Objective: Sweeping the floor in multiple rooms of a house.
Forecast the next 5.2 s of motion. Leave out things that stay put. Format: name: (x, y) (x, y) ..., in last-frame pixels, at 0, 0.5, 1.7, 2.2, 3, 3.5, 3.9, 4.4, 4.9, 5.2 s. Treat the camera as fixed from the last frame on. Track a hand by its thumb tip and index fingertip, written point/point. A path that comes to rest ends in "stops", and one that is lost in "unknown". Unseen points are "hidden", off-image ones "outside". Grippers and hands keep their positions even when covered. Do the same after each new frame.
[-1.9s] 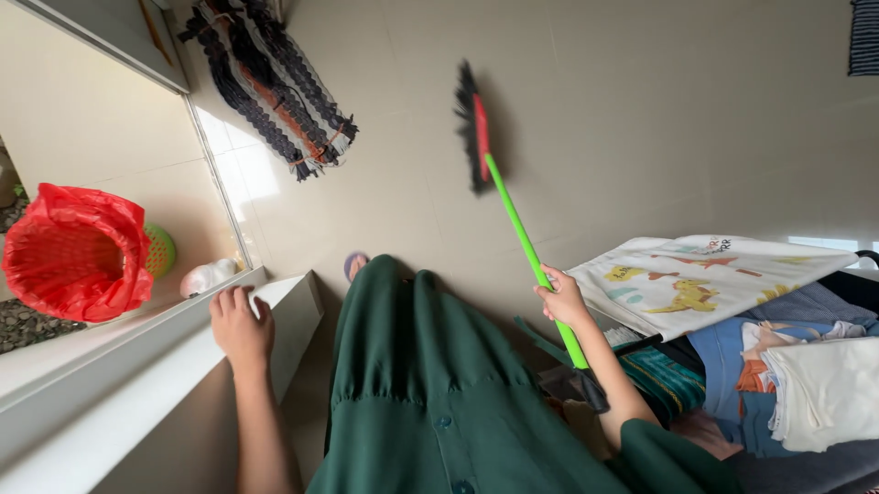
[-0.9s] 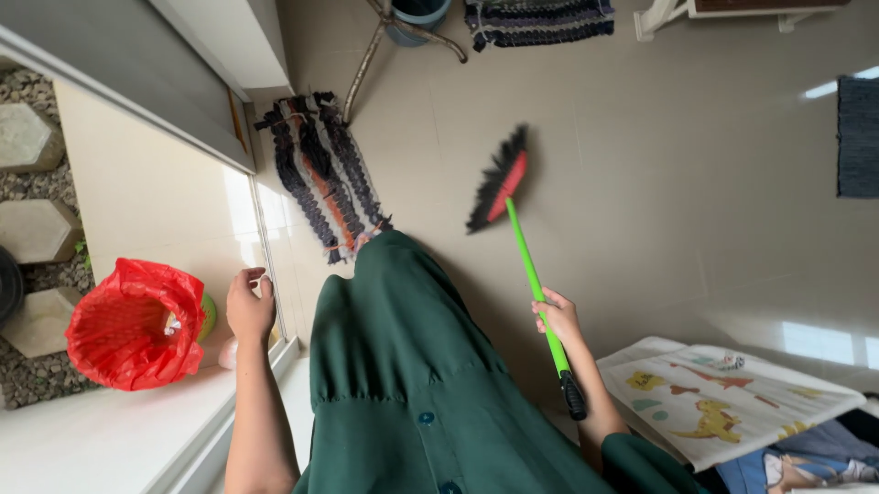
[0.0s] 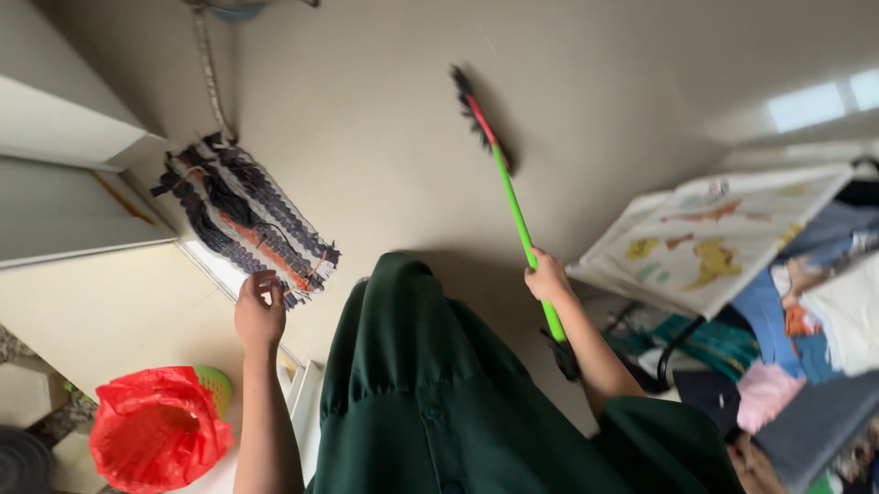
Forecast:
broom with green handle and red head: (518, 217) (519, 328) (549, 419) (567, 290) (565, 189) (380, 155) (539, 136) (438, 60) (544, 21) outside
left hand: (274, 281)/(271, 271) (365, 233)/(365, 225) (534, 289)/(531, 284) (462, 227)/(459, 221) (413, 152)/(409, 139) (369, 177)/(358, 162) (330, 145)/(323, 149) (370, 35)/(364, 45) outside outside
right hand: (527, 267)/(529, 243) (544, 394)/(544, 371) (522, 489)/(536, 477) (554, 308)/(551, 313) (565, 253)/(572, 242) (409, 194)/(406, 182) (538, 173)/(542, 165) (480, 137)/(475, 116) (553, 58)/(552, 61) outside

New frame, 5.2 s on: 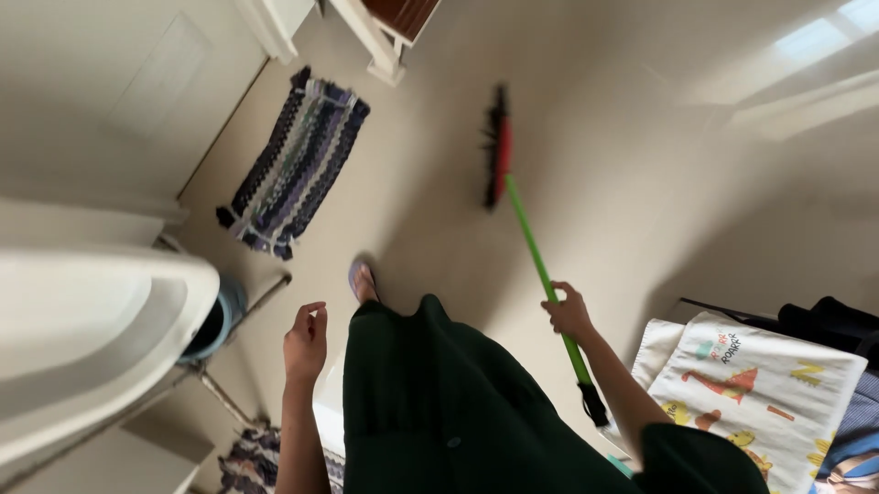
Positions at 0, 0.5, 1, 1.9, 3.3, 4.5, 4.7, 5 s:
broom with green handle and red head: (530, 240) (350, 132) (477, 153) (513, 165) (481, 386) (546, 256) (509, 242) (575, 168)
left hand: (322, 307)/(321, 303) (243, 143)/(247, 143) (270, 81)/(273, 86) (297, 65)/(299, 70) (527, 165)/(524, 167) (648, 25)/(647, 30) (640, 24)/(637, 31) (641, 10)/(635, 17)
right hand: (544, 301)/(553, 282) (386, 171)/(381, 169) (490, 182)/(487, 188) (502, 196)/(513, 196) (402, 427)/(412, 436) (499, 236)/(501, 260) (481, 222)/(477, 245) (544, 167)/(538, 165)

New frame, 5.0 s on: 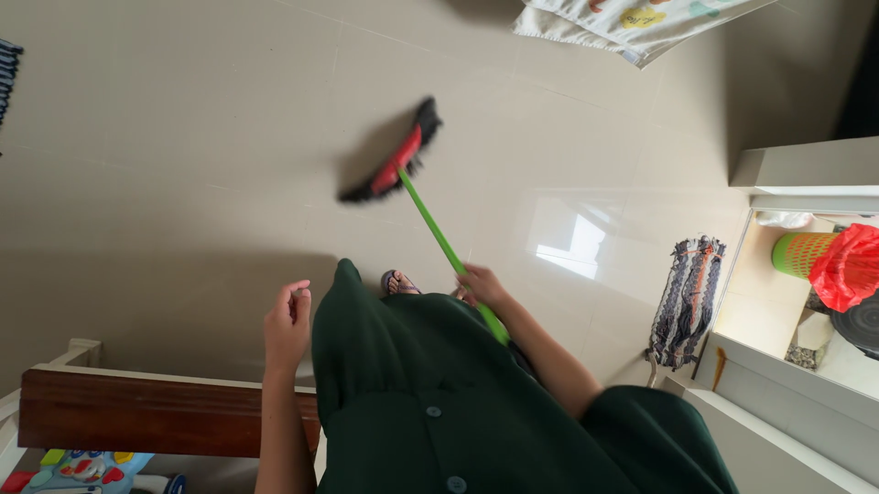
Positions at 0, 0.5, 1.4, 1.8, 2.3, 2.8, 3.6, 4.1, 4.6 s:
broom with green handle and red head: (437, 233) (545, 216) outside (523, 44) (383, 33) (365, 133) (350, 227) (274, 170) (206, 327)
left hand: (306, 292)/(306, 285) (299, 268)/(298, 258) (355, 110)/(342, 106) (339, 132)/(320, 125) (338, 185)/(322, 183) (335, 307)/(322, 303) (340, 437)/(335, 434) (295, 430)/(292, 425) (168, 422)/(172, 416)
right hand: (457, 275)/(454, 278) (563, 285)/(573, 258) (469, 45)/(464, 44) (550, 95)/(554, 75) (404, 62)/(408, 68) (437, 143)/(437, 123) (388, 221)/(380, 213) (365, 184)/(350, 162) (246, 307)/(243, 299)

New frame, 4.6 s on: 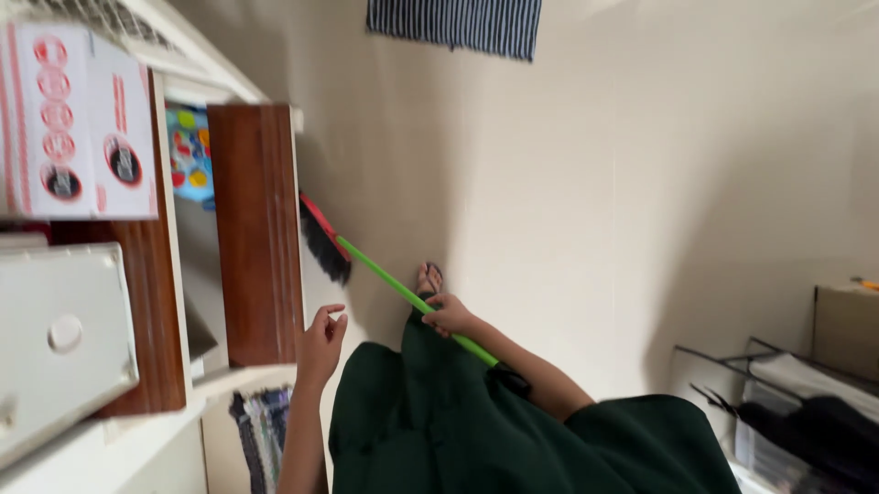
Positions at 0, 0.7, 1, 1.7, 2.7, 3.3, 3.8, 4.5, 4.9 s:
broom with green handle and red head: (391, 280) (567, 195) (412, 92) (514, 139) outside outside outside outside outside
left hand: (346, 318)/(343, 312) (346, 161)/(346, 162) (317, 55)/(319, 57) outside outside outside outside outside outside
right hand: (424, 317)/(423, 303) (565, 250)/(580, 235) (436, 165)/(443, 152) (505, 172)/(513, 175) outside outside outside outside outside

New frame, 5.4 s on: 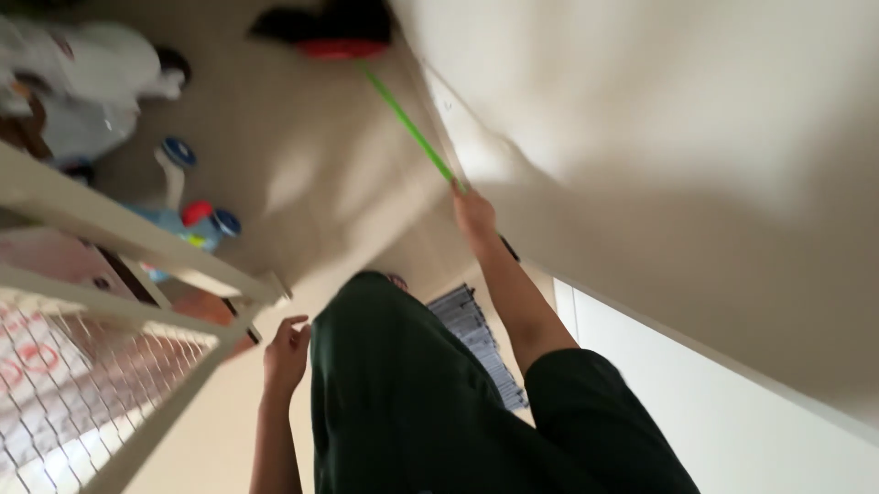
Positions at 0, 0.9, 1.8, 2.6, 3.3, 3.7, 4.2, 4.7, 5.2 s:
broom with green handle and red head: (415, 132) (414, 207) (471, 358) (468, 366) (434, 246) (436, 302) (433, 345) (346, 229) (421, 381)
left hand: (310, 327)/(307, 319) (321, 339)/(318, 329) (323, 379)/(323, 365) (265, 419)/(254, 403) (141, 489)/(129, 490) (178, 480)/(158, 477) (180, 491)/(161, 484) outside outside
right hand: (462, 203)/(452, 177) (478, 304)/(468, 275) (461, 453)/(473, 426) (472, 453)/(483, 422) (466, 325)/(465, 295) (472, 389)/(475, 362) (461, 425)/(465, 394) (386, 315)/(388, 282) (483, 468)/(468, 440)

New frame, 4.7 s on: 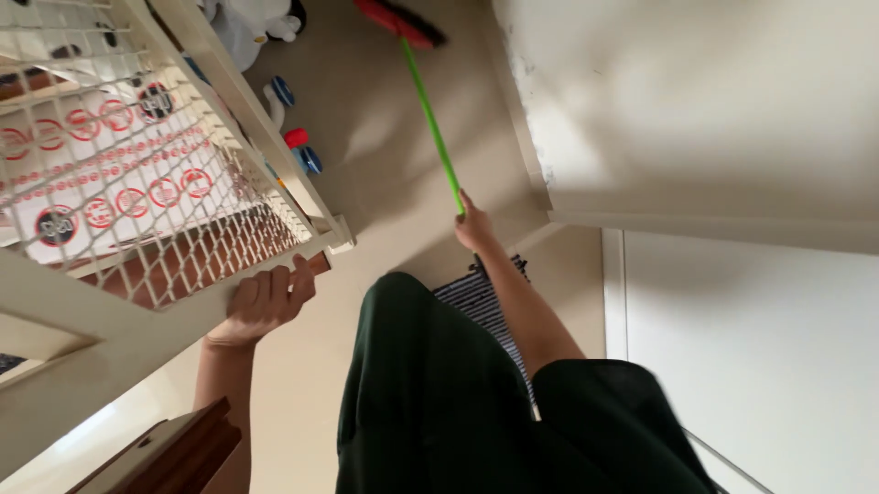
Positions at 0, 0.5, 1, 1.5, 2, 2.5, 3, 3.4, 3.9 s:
broom with green handle and red head: (434, 130) (478, 300) (502, 211) (449, 337) (460, 306) (411, 363) (404, 295) (425, 416) (415, 309)
left hand: (299, 265)/(286, 257) (301, 267)/(282, 260) (297, 270)/(270, 268) (305, 308)/(304, 287) outside (137, 418)/(7, 463) (154, 433)/(54, 464) (146, 412)/(50, 434) (147, 378)/(81, 387)
right hand: (458, 220)/(463, 191) (534, 391)/(521, 359) (528, 298)/(533, 277) (440, 417)/(453, 402) (426, 377)/(446, 362) (396, 467)/(415, 438) (423, 376)/(425, 351) outside (390, 384)/(407, 371)

